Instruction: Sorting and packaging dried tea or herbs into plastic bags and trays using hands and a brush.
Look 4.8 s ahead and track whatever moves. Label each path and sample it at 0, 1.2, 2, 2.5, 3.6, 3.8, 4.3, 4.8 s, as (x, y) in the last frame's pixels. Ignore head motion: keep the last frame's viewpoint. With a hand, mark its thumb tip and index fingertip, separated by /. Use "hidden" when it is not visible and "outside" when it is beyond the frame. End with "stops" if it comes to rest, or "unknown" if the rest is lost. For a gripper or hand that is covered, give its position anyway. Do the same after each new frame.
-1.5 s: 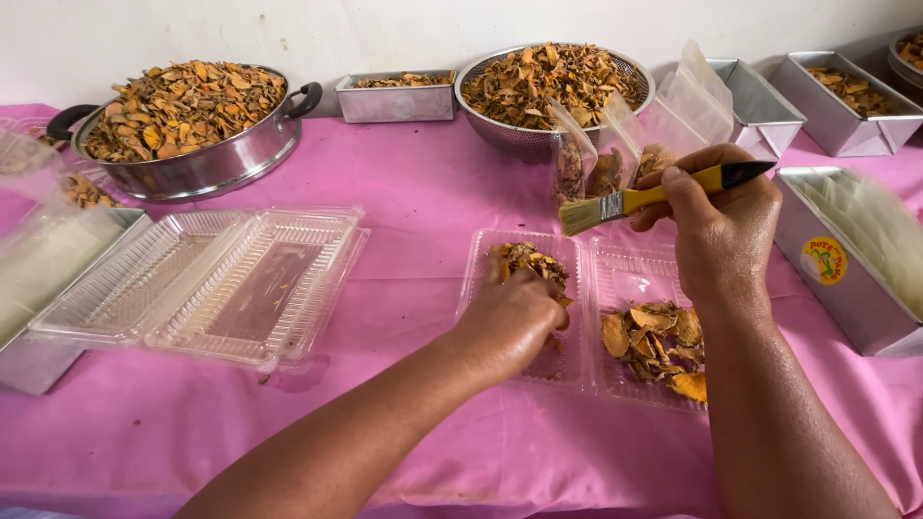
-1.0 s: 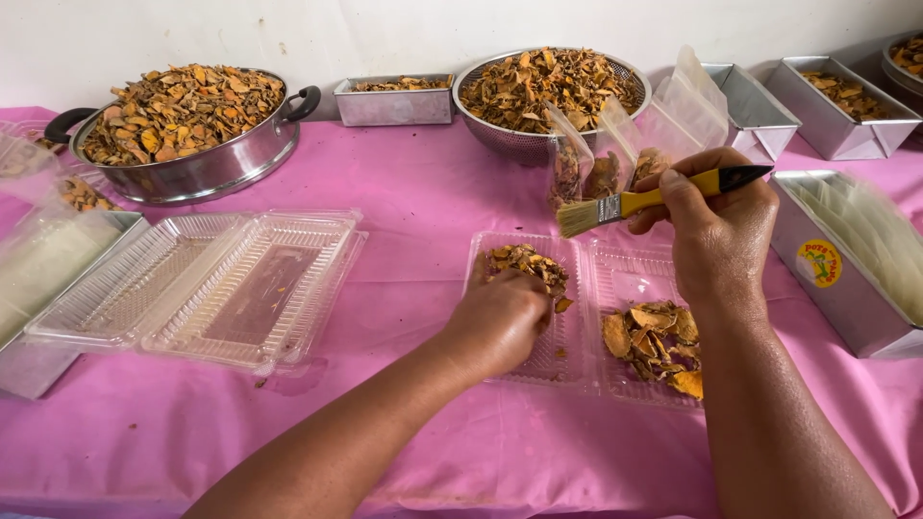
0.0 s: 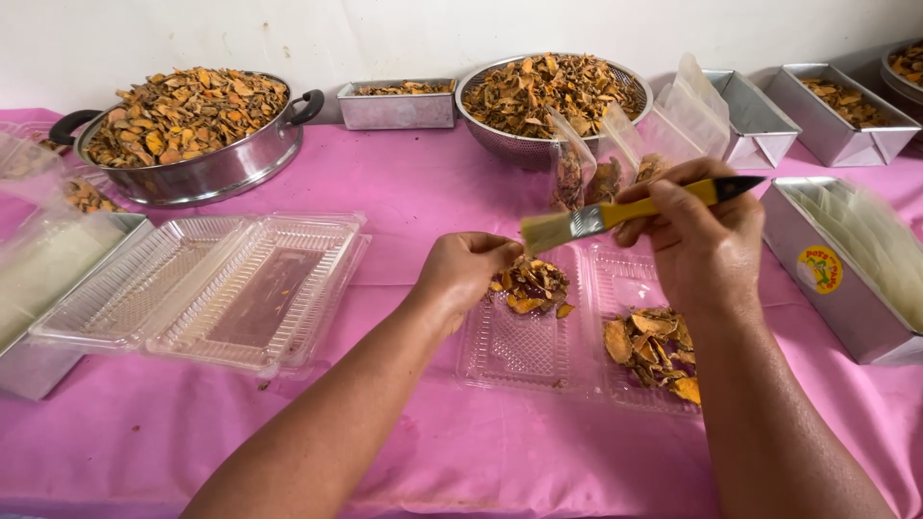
yellow-handled paintbrush: (635, 211) (664, 202) (663, 197) (662, 200) (530, 274) (496, 304) (685, 354) (594, 249)
clear clamshell tray with dried herbs: (588, 323) (588, 323) (588, 323) (599, 330) (579, 381) (559, 401) (580, 383) (565, 327)
small dried herb slice: (515, 261) hidden (534, 239) hidden hidden hidden hidden hidden
left hand: (524, 254)/(518, 251) (573, 325)/(579, 319) (535, 243)/(528, 245) (480, 266)/(487, 250) (508, 485)/(507, 484) (495, 426)/(501, 427) (468, 394)/(497, 360) (525, 414)/(539, 411)
right hand: (647, 194)/(653, 198) (676, 181)/(676, 185) (681, 181)/(682, 183) (678, 179)/(677, 186) (528, 282)/(528, 277) (503, 312)/(495, 306) (685, 386)/(654, 362) (647, 296)/(584, 280)

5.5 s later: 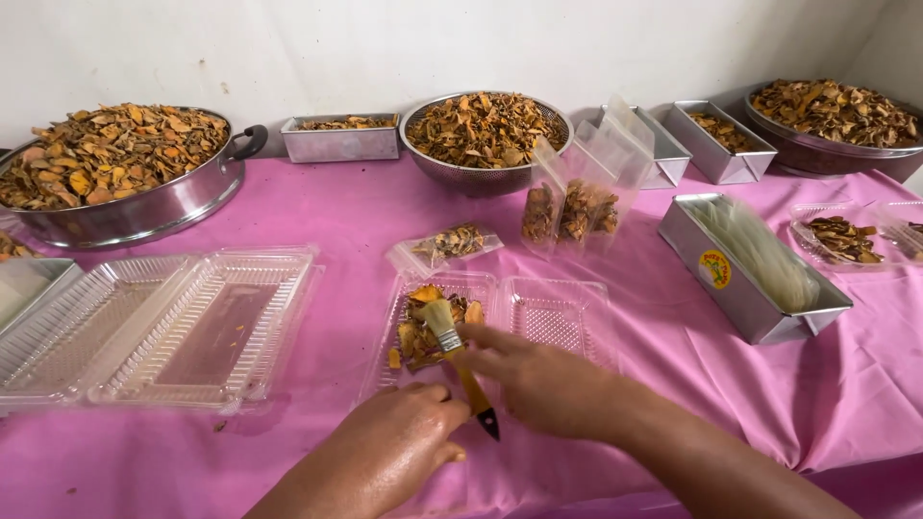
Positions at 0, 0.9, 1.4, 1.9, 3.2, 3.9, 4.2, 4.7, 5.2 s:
small zip bag filled with dried herbs: (447, 247) (438, 243) (442, 184) (731, 162) (633, 196) stops
empty clear zip bag: hidden hidden hidden hidden hidden hidden (797, 262) (890, 141) (486, 148)
left hand: (459, 456)/(465, 423) (419, 266)/(418, 231) (417, 261)/(410, 224) (436, 258)/(426, 215) (440, 262)/(427, 205) (442, 280)/(439, 236) (451, 290)/(446, 279) (445, 264)/(446, 246) (515, 228)/(406, 108)
right hand: (535, 387)/(456, 353) (495, 261)/(445, 227) (481, 197)/(477, 215) (761, 209)/(738, 223) (659, 238)/(652, 239) (718, 212)/(715, 201) (787, 246)/(789, 252) (864, 185)/(875, 181) (491, 249)/(477, 225)

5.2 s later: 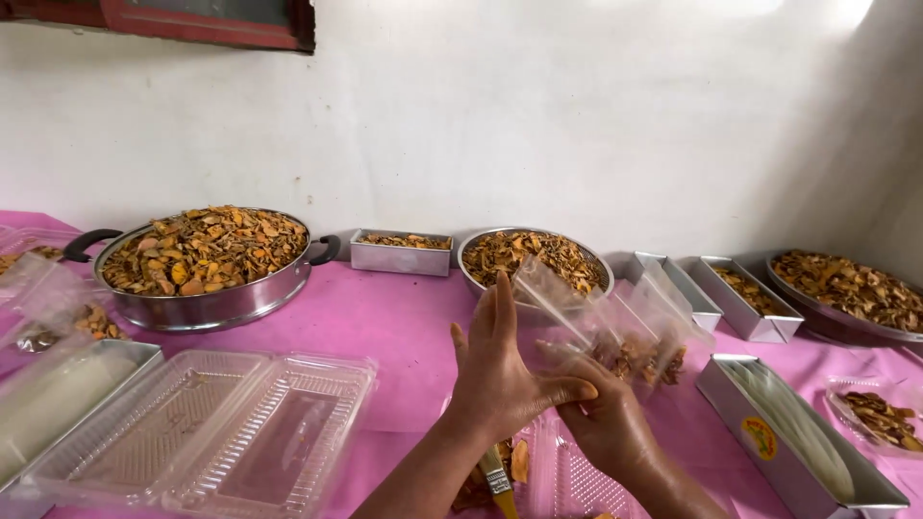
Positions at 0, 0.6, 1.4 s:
empty clear zip bag: (560, 310) (579, 364) (580, 384)
left hand: (588, 392)/(499, 274) (556, 427)/(558, 312) (561, 439)/(566, 325)
right hand: (550, 397)/(540, 372) (599, 371)/(583, 357) (606, 384)/(585, 363)

